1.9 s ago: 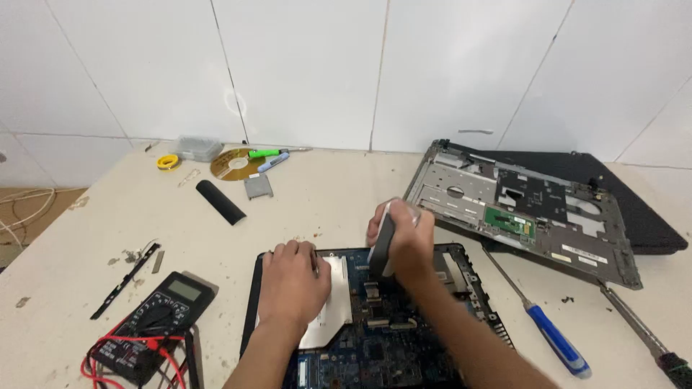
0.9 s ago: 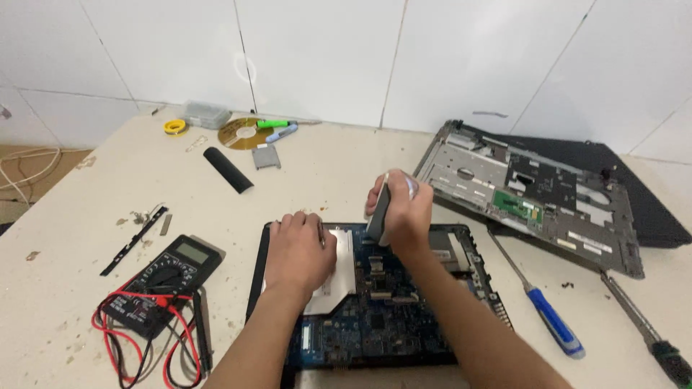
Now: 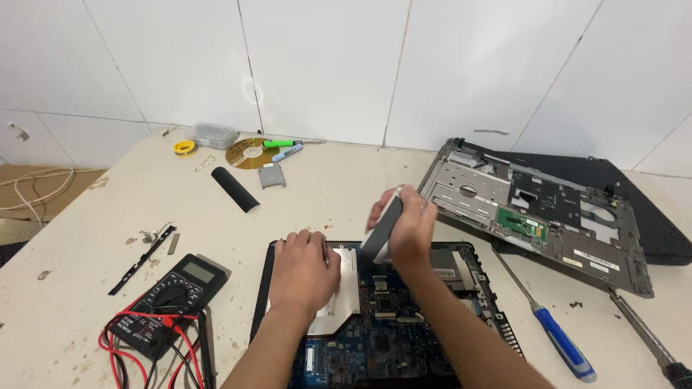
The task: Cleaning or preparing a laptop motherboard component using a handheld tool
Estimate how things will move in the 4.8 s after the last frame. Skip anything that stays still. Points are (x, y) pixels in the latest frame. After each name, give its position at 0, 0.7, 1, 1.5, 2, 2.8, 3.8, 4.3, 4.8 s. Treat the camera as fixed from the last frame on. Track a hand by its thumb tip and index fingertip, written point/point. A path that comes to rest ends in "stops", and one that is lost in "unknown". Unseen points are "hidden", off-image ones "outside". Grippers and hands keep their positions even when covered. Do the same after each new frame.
gray and white handheld cleaning brush: (383, 227) (376, 230) (368, 237) (366, 225) (359, 239) (367, 246) (363, 265) (360, 268) (365, 264)
right hand: (402, 188)/(378, 210) (386, 191)/(367, 215) (378, 201)/(356, 233) (371, 181)/(357, 207) (361, 186)/(347, 215) (377, 199)/(357, 228) (370, 211)/(353, 256) (365, 222)/(351, 262) (375, 221)/(359, 249)

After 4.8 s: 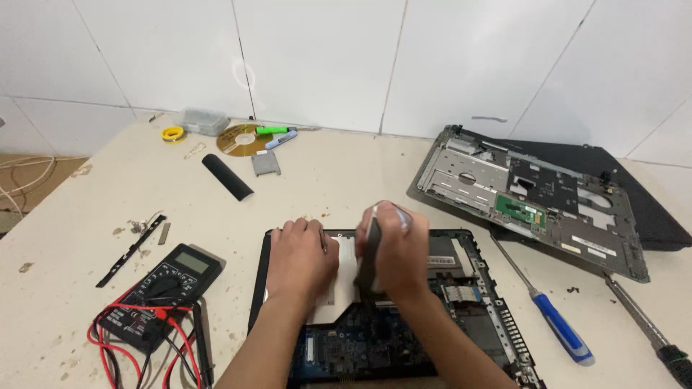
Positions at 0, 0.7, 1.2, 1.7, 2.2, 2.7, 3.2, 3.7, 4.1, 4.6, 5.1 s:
gray and white handheld cleaning brush: (370, 252) (384, 307) (391, 294) (389, 298) (402, 291) (402, 258) (403, 262) (463, 297) (418, 301) (413, 325) (457, 314)
right hand: (380, 207)/(364, 236) (399, 246)/(365, 299) (411, 236)/(383, 269) (412, 252)/(376, 284) (430, 240)/(394, 266) (423, 202)/(397, 252) (420, 214)/(395, 249) (489, 253)/(457, 270) (434, 254)/(404, 297) (424, 287)/(396, 319) (487, 263)/(446, 294)

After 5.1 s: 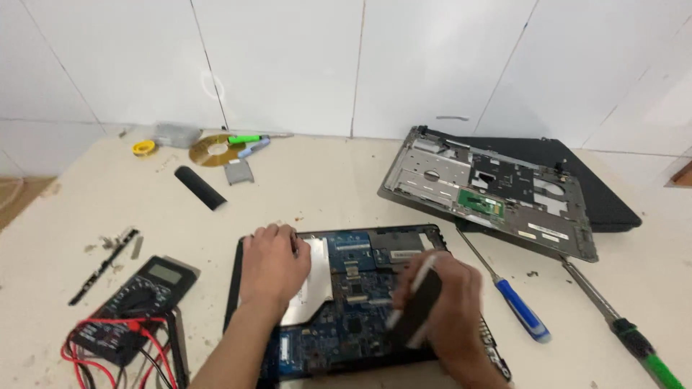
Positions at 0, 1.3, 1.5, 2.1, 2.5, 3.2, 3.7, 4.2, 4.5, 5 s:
gray and white handheld cleaning brush: (416, 304) (428, 268) (432, 263) (436, 281) (441, 280) (482, 309) (466, 304) (480, 310) (474, 304) (497, 314)
right hand: (440, 254)/(407, 286) (444, 224)/(427, 243) (453, 217)/(426, 243) (452, 232)/(431, 257) (463, 239)/(435, 263) (513, 261)/(482, 288) (491, 258)/(456, 291) (509, 270)/(486, 293) (497, 261)/(479, 283) (526, 283)/(497, 298)

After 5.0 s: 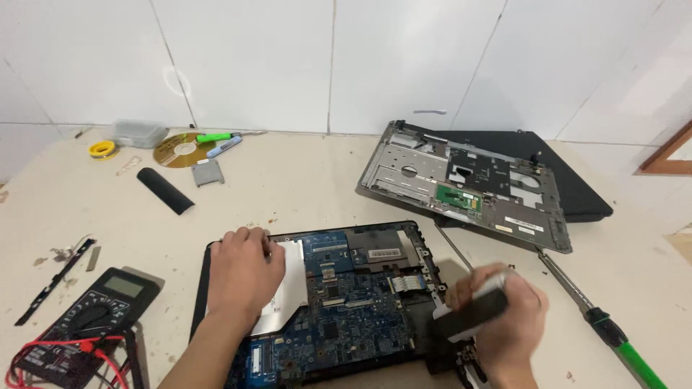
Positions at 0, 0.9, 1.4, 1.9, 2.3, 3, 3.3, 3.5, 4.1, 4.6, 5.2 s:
gray and white handheld cleaning brush: (472, 309) (460, 305) (445, 294) (417, 290) (424, 319) (430, 290) (434, 285) (434, 300) (416, 284) (411, 278) (429, 292)
right hand: (500, 276)/(473, 292) (492, 262)/(461, 280) (466, 239)/(435, 267) (417, 248)/(402, 285) (434, 270)/(409, 314) (456, 243)/(427, 269) (463, 246)/(432, 266) (456, 256)/(431, 279) (430, 234)/(414, 265) (423, 232)/(406, 259) (459, 236)/(423, 269)

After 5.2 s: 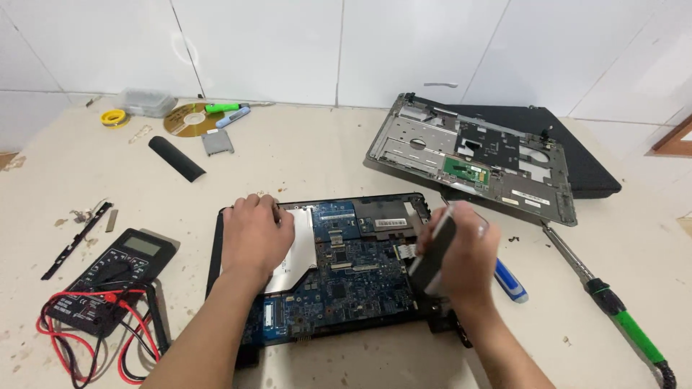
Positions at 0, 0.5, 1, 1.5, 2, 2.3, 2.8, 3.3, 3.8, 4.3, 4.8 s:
gray and white handheld cleaning brush: (434, 252) (449, 269) (464, 262) (465, 264) (457, 277) (444, 271) (464, 272) (451, 248) (436, 250) (441, 260) (470, 240)
right hand: (466, 198)/(429, 231) (472, 236)/(443, 253) (493, 220)/(468, 237) (491, 220)/(465, 239) (484, 234)/(457, 254) (469, 224)/(437, 258) (490, 227)/(460, 250) (484, 203)/(457, 225) (460, 201)/(433, 226) (459, 215)/(430, 245) (503, 194)/(468, 216)

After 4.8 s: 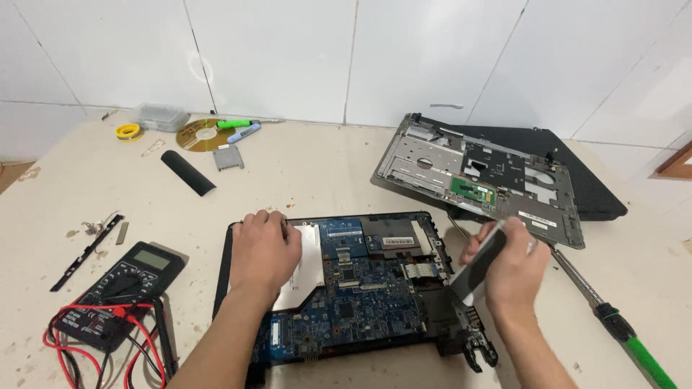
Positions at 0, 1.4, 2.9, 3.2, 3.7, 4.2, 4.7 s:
gray and white handheld cleaning brush: (479, 261) (462, 261) (470, 256) (464, 262) (446, 264) (444, 263) (438, 272)
right hand: (512, 217)/(477, 238) (487, 218)/(459, 238) (489, 205)/(466, 231) (487, 216)/(457, 241) (470, 217)/(442, 240) (465, 216)/(441, 238) (461, 227)/(438, 247)

